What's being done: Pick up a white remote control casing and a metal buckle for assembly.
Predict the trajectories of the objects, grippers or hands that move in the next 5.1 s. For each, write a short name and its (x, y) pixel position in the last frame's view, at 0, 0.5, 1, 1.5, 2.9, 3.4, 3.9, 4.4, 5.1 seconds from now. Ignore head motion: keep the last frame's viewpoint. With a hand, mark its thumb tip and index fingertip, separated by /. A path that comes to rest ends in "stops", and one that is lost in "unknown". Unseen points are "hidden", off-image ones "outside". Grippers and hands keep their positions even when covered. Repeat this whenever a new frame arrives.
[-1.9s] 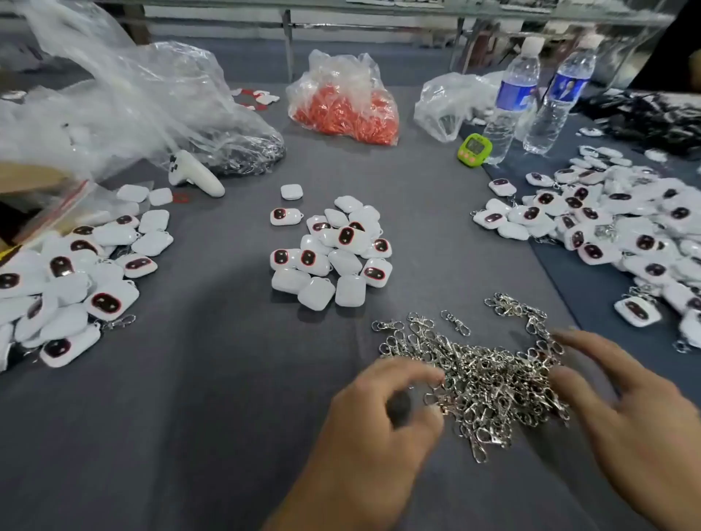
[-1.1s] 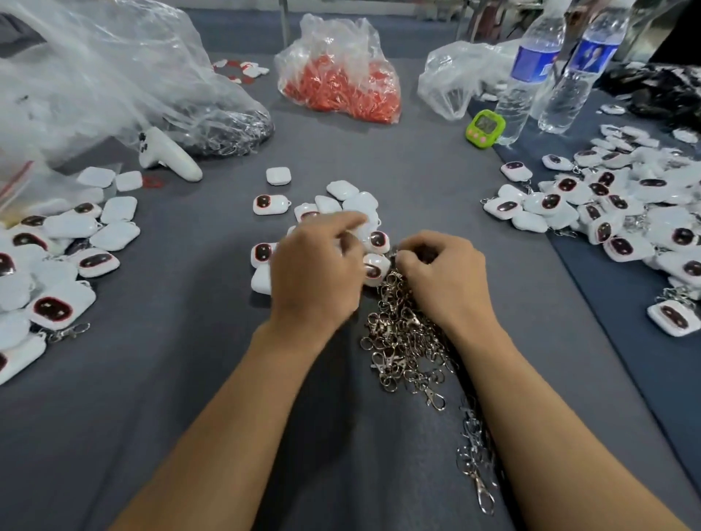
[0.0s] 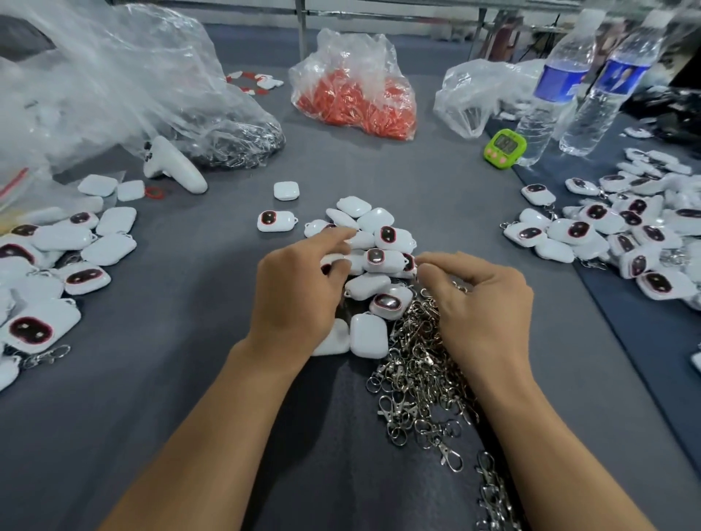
white remote control casing: (341, 264) (375, 288) (356, 266) hidden hidden hidden hidden hidden hidden
metal swivel buckle: (426, 285) (411, 276) (411, 267) (421, 283) (423, 286) (416, 285) (415, 283) (410, 291) (425, 285)
left hand: (342, 258)/(351, 226) (371, 235)/(390, 232) (368, 273)/(391, 236) (414, 280)/(418, 268) (414, 281)/(424, 274) (405, 278)/(419, 277) (409, 273)/(417, 267) (405, 284)/(418, 273) (418, 280)/(425, 279)
right hand: (424, 268)/(415, 261) (402, 281)/(393, 265) (398, 284)/(390, 280) (422, 289)/(405, 290) (426, 274)/(418, 284) (420, 281)/(417, 284) (418, 283)/(416, 289) (400, 300)/(410, 299) (422, 279)/(423, 286)

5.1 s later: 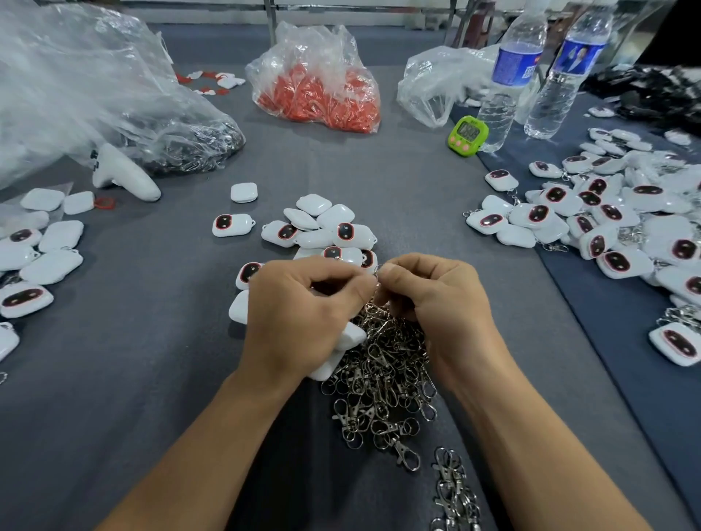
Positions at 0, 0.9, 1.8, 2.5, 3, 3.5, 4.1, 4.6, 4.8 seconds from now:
white remote control casing: hidden hidden (329, 285) (338, 327) (396, 278) (391, 291) (399, 289) (394, 292) (385, 294)
metal swivel buckle: (377, 281) (365, 284) (342, 258) (286, 232) (357, 296) (365, 296) (362, 304) (362, 309) (304, 283)
left hand: (369, 277)/(373, 276) (366, 269)/(364, 274) (338, 241)/(343, 245) (285, 235)/(283, 240) (356, 291)/(361, 288) (361, 297)/(364, 289) (357, 307)/(362, 297) (355, 315)/(366, 310) (294, 270)/(300, 262)
right hand: (376, 276)/(375, 283) (366, 282)/(366, 282) (321, 299)/(324, 314) (331, 340)/(321, 314) (376, 294)/(380, 279) (365, 315)/(360, 308) (370, 307)/(358, 299) (365, 309)/(355, 304) (361, 306)/(352, 311)

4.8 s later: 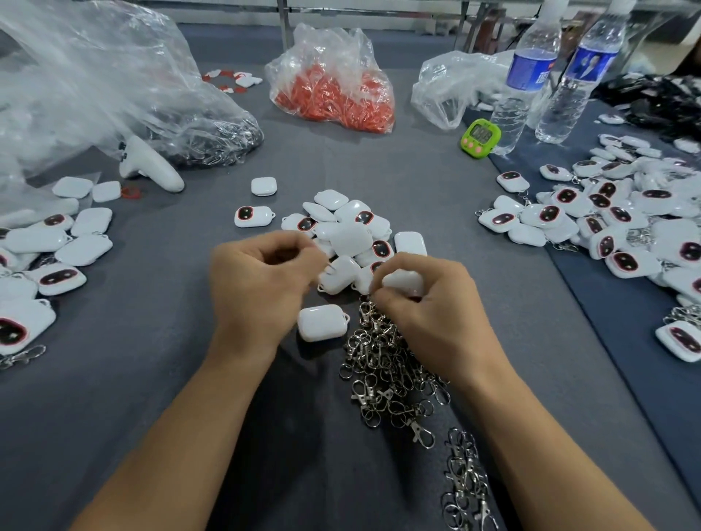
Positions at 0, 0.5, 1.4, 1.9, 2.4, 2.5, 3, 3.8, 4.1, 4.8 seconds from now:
white remote control casing: (403, 282) (377, 303) (390, 292) (386, 291) (386, 289) (385, 289) (388, 293) (403, 283) (404, 286) (396, 276)
metal swivel buckle: (328, 269) (342, 285) (364, 309) (364, 309) (365, 308) (364, 308) (368, 309) (380, 292) (382, 291) (370, 283)
left hand: (319, 256)/(325, 250) (335, 288)/(333, 286) (361, 314)/(359, 312) (359, 315)/(362, 315) (363, 314)/(369, 305) (363, 313)/(371, 302) (369, 312)/(367, 310) (385, 275)/(386, 274) (393, 296)/(385, 294) (367, 283)/(360, 295)
right hand: (379, 294)/(372, 297) (370, 308)/(342, 296) (379, 293)/(385, 276) (381, 287)/(378, 276) (383, 286)/(378, 273) (381, 285)/(376, 275) (384, 291)/(376, 282) (401, 277)/(391, 270) (402, 278)/(391, 272) (397, 270)/(392, 259)

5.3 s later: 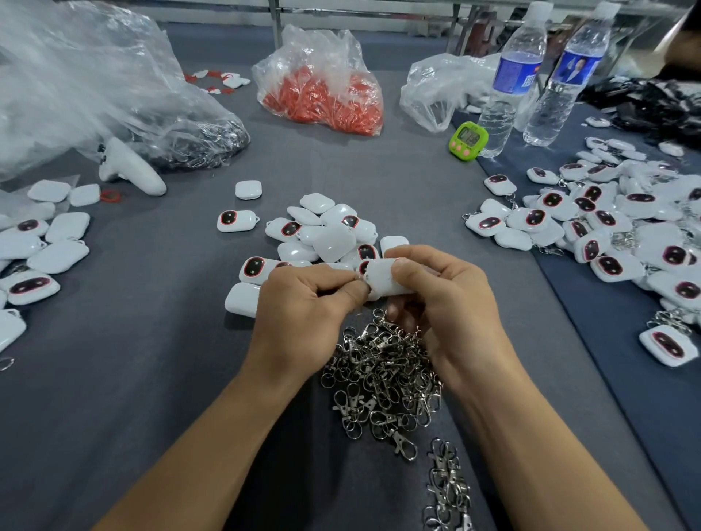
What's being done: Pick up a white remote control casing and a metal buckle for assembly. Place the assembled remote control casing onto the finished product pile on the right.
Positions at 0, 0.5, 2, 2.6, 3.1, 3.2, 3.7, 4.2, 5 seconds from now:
white remote control casing: (388, 277) (394, 272) (604, 197) hidden hidden hidden hidden hidden hidden
white remote control casing: hidden hidden (370, 280) (377, 289) (392, 284) (396, 286) (421, 277) (414, 284) (419, 277)
metal swivel buckle: hidden hidden hidden hidden hidden hidden (378, 307) (370, 291) (377, 275)
left hand: (366, 282)/(376, 285) (373, 275)/(383, 274) (351, 292)/(356, 266) (347, 290)/(368, 252) (382, 316)/(370, 310) (394, 328)/(379, 308) (377, 301)/(377, 291) (359, 288)/(365, 281) (360, 285)/(366, 287)
right hand: (391, 270)/(383, 261) (394, 267)/(382, 258) (548, 218)/(522, 208) (365, 290)/(364, 271) (381, 294)/(379, 275) (387, 290)/(386, 277) (401, 275)/(399, 258) (373, 285)/(372, 276) (382, 269)/(376, 264)

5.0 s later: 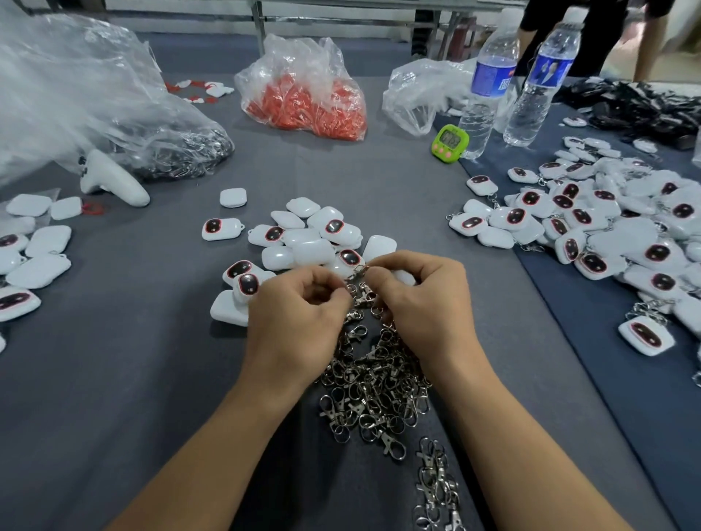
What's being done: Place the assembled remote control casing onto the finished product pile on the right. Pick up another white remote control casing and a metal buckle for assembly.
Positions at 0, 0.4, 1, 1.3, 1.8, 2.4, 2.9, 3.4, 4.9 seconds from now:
white remote control casing: (402, 278) (396, 282) (396, 283) (402, 279) (397, 287) (388, 286) (370, 314) (401, 273) (382, 295)
metal swivel buckle: (357, 277) (357, 282) (354, 281) (362, 285) (356, 302) (318, 280) (163, 413) stops
metal swivel buckle: hidden hidden hidden hidden hidden hidden hidden (324, 307) (341, 301)
left hand: (345, 288)/(350, 290) (355, 286)/(364, 263) (346, 275)/(358, 263) (359, 283)/(362, 274) (355, 303)/(361, 293) (308, 273)/(313, 259) (321, 293)/(317, 299) (321, 306)/(313, 308) (343, 292)/(344, 283)
right hand: (366, 272)/(360, 267) (355, 275)/(353, 276) (357, 280)/(355, 283) (363, 278)/(360, 275) (360, 295)/(353, 286) (370, 299)/(355, 255) (368, 334)/(326, 319) (380, 274)/(389, 242) (367, 306)/(355, 295)

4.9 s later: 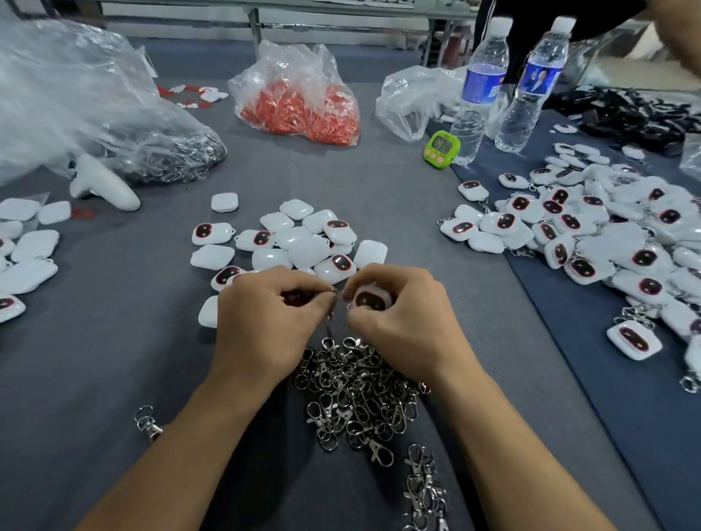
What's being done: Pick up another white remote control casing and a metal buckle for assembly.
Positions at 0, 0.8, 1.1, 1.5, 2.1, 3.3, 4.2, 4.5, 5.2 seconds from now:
white remote control casing: (371, 300) (381, 302) (384, 300) (378, 321) (377, 313) (368, 290) (365, 299) (363, 303) (360, 304)
metal swivel buckle: (331, 307) (343, 311) (344, 305) (348, 308) (331, 304) (328, 308) (339, 316) stops
left hand: (332, 297)/(333, 288) (344, 297)/(353, 279) (340, 298)/(344, 291) (346, 311)/(350, 301) (321, 296)/(327, 291) (339, 321)/(346, 315) (335, 315)/(346, 311) (336, 315)/(346, 309) (344, 313)/(338, 317)
right hand: (356, 311)/(345, 300) (347, 300)/(348, 305) (348, 302)/(347, 304) (348, 301)/(344, 304) (350, 280)/(355, 286) (363, 295)/(368, 278) (371, 289)/(355, 284) (371, 291)/(353, 287) (366, 294)/(348, 290)

